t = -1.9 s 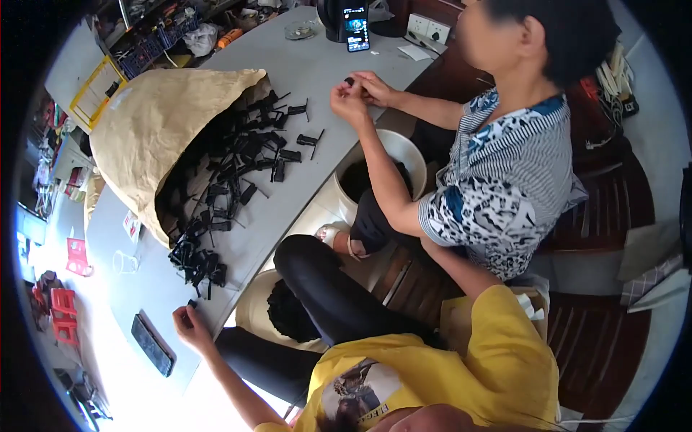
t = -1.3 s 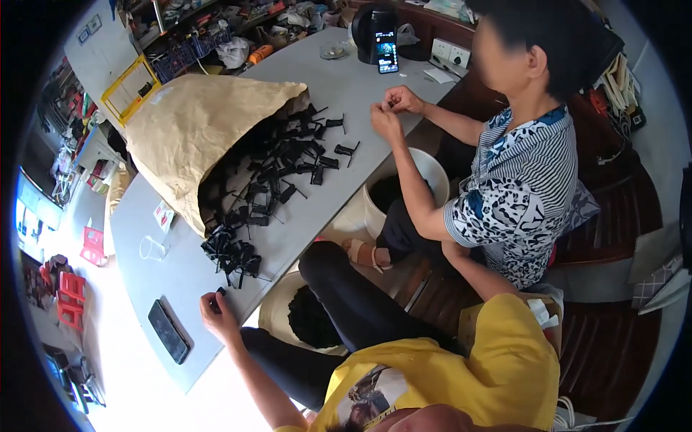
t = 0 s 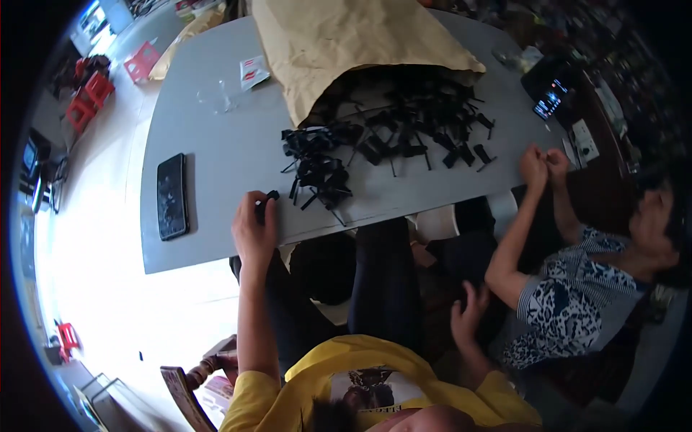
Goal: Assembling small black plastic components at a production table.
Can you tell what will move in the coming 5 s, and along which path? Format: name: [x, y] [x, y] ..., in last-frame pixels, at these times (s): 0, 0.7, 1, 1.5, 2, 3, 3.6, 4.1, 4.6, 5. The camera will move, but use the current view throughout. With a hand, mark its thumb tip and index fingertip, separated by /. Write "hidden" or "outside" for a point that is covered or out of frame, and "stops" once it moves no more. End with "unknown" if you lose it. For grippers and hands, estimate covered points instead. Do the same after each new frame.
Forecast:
small black plastic component: hidden [352, 177] [345, 194] [331, 233] [340, 245] [325, 280] [322, 290] [365, 296] [344, 287] [345, 284]
left hand: [269, 201]/[263, 200] [265, 203]/[264, 187] [264, 205]/[260, 190] [324, 244]/[317, 233] [349, 276]/[331, 256] [329, 283]/[326, 280] [326, 290]/[320, 289] [367, 319]/[366, 281] [356, 296]/[344, 279] [345, 285]/[345, 281]
right hand: [459, 299]/[468, 283] [359, 178]/[359, 168] [368, 136]/[368, 135] [344, 216]/[338, 215] [351, 239]/[350, 236] [337, 284]/[337, 275] [335, 293]/[336, 286] [373, 280]/[363, 283] [352, 290]/[348, 274] [356, 286]/[356, 277]

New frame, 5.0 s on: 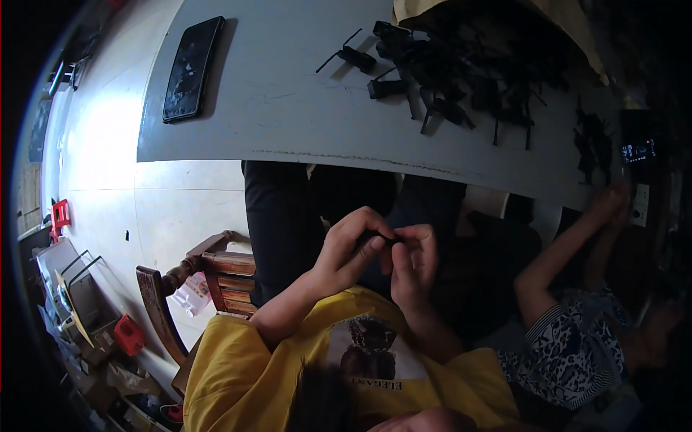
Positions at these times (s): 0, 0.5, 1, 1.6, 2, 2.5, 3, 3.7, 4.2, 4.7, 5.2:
small black plastic component: [357, 58] [357, 58] [357, 58] [357, 64] [356, 224] [391, 237] [394, 229] [413, 250] [404, 235] [384, 237] hidden
left hand: [385, 243]/[385, 236] [366, 236]/[382, 199] [203, 218]/[221, 175] [339, 79]/[355, 56] [367, 231]/[371, 208] [394, 283]/[387, 237] [389, 235]/[385, 220] [403, 274]/[417, 236] [401, 242]/[407, 225] [379, 230]/[382, 231] [397, 205]/[401, 167]
right hand: [397, 248]/[398, 234] [414, 227]/[413, 213] [409, 217]/[407, 211] [410, 216]/[408, 211] [407, 226]/[404, 206] [408, 225]/[402, 227] [401, 232]/[403, 221] [434, 228]/[414, 232] [422, 234]/[414, 225] [476, 134]/[480, 125] [454, 202]/[430, 214]

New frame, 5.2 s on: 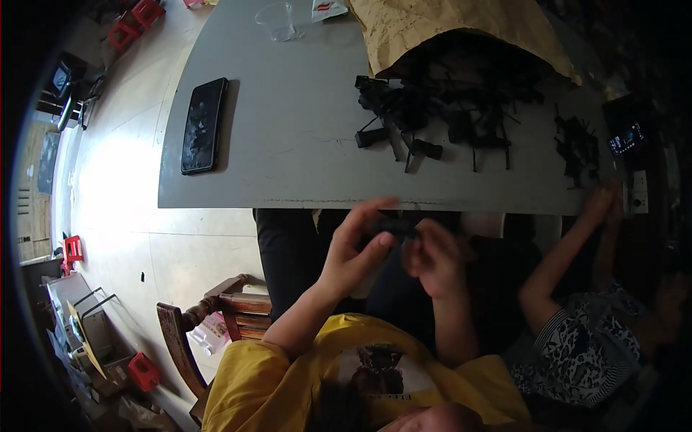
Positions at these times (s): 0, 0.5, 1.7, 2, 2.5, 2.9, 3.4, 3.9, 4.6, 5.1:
small black plastic component: [394, 228] [398, 248] [339, 321] [315, 319] [323, 319] [306, 326] [295, 327] [315, 282] [305, 262] hidden
left hand: [386, 238]/[387, 205] [402, 259]/[404, 244] [342, 332]/[334, 313] [319, 329]/[302, 303] [312, 319]/[311, 313] [310, 326]/[305, 316] [297, 318]/[297, 314] [303, 273]/[308, 270] [308, 238]/[310, 257] [376, 243]/[371, 222]
right hand: [438, 228]/[419, 242] [410, 240]/[407, 253] [326, 324]/[346, 320] [328, 314]/[340, 313] [335, 312]/[329, 312] [300, 328]/[302, 325] [295, 329]/[301, 331] [320, 286]/[323, 278] [416, 175]/[412, 156] [419, 212]/[408, 210]

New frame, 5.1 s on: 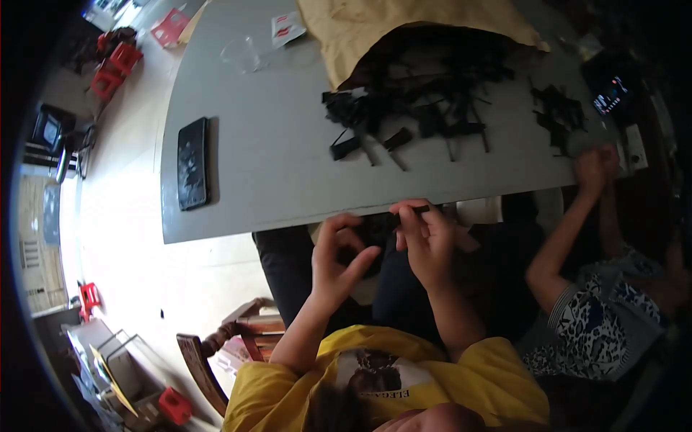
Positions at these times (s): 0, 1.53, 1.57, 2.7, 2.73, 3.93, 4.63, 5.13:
small black plastic component: [409, 213] [347, 259] [350, 257] [348, 282] [348, 285] [341, 272] hidden hidden
small black plastic component: [398, 139] [398, 139] [398, 139] [398, 139] [398, 139] [418, 152] [366, 262] [345, 265]
left hand: [368, 247]/[360, 227] [353, 263]/[353, 241] [354, 266]/[354, 242] [347, 263]/[343, 259] [347, 264]/[342, 261] [330, 258]/[341, 242] [368, 282]/[351, 261] [356, 268]/[346, 257]
right hand: [403, 211]/[392, 211] [344, 260]/[357, 253] [346, 259]/[360, 254] [352, 268]/[359, 268] [351, 269]/[358, 268] [398, 162]/[409, 158] [364, 263]/[370, 249] [360, 263]/[369, 260]

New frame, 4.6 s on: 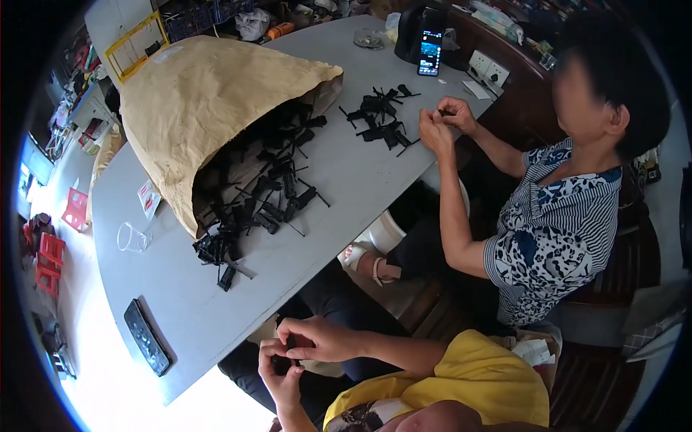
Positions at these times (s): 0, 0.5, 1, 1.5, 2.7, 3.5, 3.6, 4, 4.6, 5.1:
small black plastic component: [288, 351] [280, 360] [282, 364] [289, 369] [286, 356] [298, 346] [301, 346] hidden hidden hidden
left hand: [303, 364]/[285, 354] [297, 356]/[285, 352] [293, 355]/[285, 353] [297, 360]/[288, 359] [292, 353]/[289, 348] [293, 331]/[297, 331] [293, 331]/[297, 330] [293, 347]/[281, 325] [291, 347]/[280, 336] [315, 360]/[294, 350]
right hand: [289, 352]/[287, 340] [289, 353]/[294, 347] [289, 358]/[293, 354] [294, 359]/[290, 350] [295, 339]/[298, 336] [303, 330]/[303, 331] [302, 331]/[302, 331] [312, 255]/[303, 230] [302, 338]/[295, 332] [304, 355]/[303, 348]

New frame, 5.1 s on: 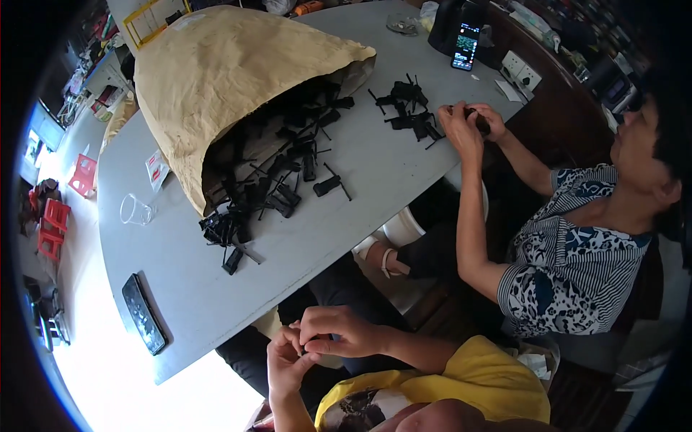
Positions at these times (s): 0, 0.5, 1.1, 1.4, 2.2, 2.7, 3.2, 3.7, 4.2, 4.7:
small black plastic component: [303, 345] [302, 338] [324, 335] [311, 334] [303, 336] [297, 340] hidden hidden hidden hidden
left hand: [318, 356]/[297, 343] [306, 351]/[299, 342] [336, 354]/[314, 332] [314, 338]/[301, 329] [295, 337]/[299, 334] [289, 323]/[292, 338] [261, 288]/[261, 294] [168, 404]/[153, 389] unknown
right hand: [308, 351]/[307, 343] [305, 353]/[297, 336] [320, 313]/[316, 329] [310, 335]/[307, 324] [323, 232]/[317, 217] [423, 96]/[439, 77] [316, 200]/[314, 188] [317, 196]/[311, 184] stops

